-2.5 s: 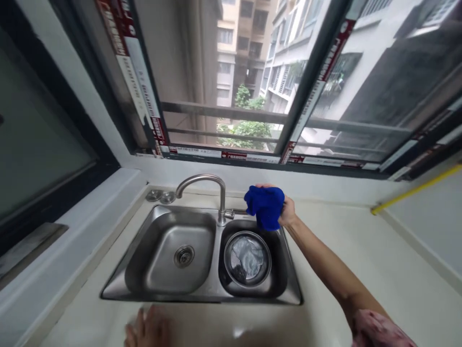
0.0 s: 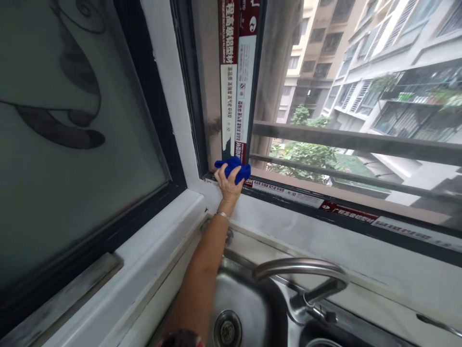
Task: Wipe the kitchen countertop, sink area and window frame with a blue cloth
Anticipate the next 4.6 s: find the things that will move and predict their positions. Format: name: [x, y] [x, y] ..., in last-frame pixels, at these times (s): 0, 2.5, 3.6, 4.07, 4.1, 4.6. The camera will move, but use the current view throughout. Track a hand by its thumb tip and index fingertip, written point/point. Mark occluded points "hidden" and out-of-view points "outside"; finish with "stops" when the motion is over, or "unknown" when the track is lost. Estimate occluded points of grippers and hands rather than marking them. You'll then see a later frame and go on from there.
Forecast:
blue cloth: [234, 170] [233, 88] [246, 189] [240, 192] [235, 195] outside
left hand: [241, 175]/[238, 167] [234, 88]/[223, 78] [251, 191]/[244, 184] [240, 197]/[235, 187] [235, 201]/[230, 191] outside

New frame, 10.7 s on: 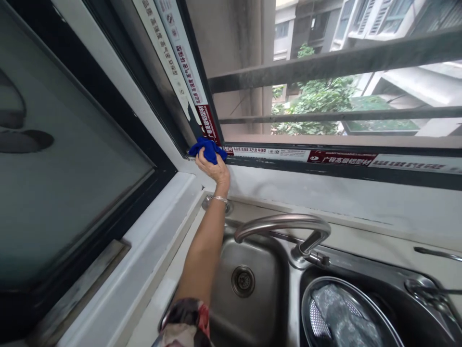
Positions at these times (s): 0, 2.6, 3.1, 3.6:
blue cloth: [207, 150] [351, 122] outside outside
left hand: [212, 155]/[202, 147] [365, 129]/[346, 105] outside unknown

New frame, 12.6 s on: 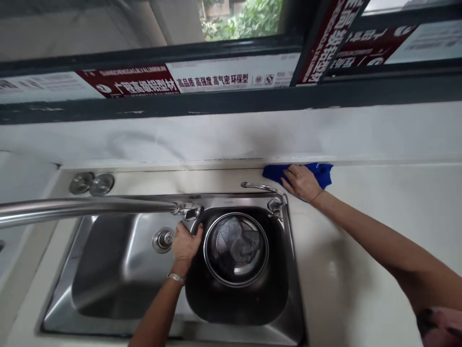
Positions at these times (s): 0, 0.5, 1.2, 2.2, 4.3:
blue cloth: [298, 175] [257, 175] [269, 178] [243, 183] [193, 178]
right hand: [281, 178]/[281, 174] [240, 181]/[244, 178] [255, 182]/[255, 177] [232, 187]/[226, 176] [171, 187]/[167, 180]

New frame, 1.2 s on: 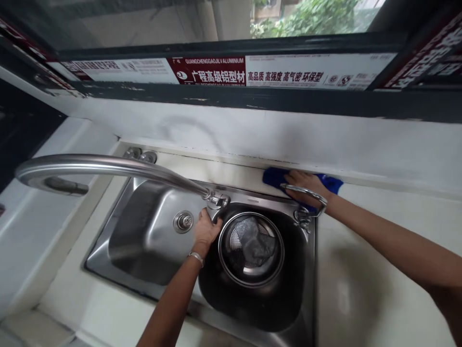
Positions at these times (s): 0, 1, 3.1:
blue cloth: [302, 184] [274, 183] [223, 169]
right hand: [285, 186]/[285, 180] [262, 185]/[256, 173] [202, 174]/[200, 167]

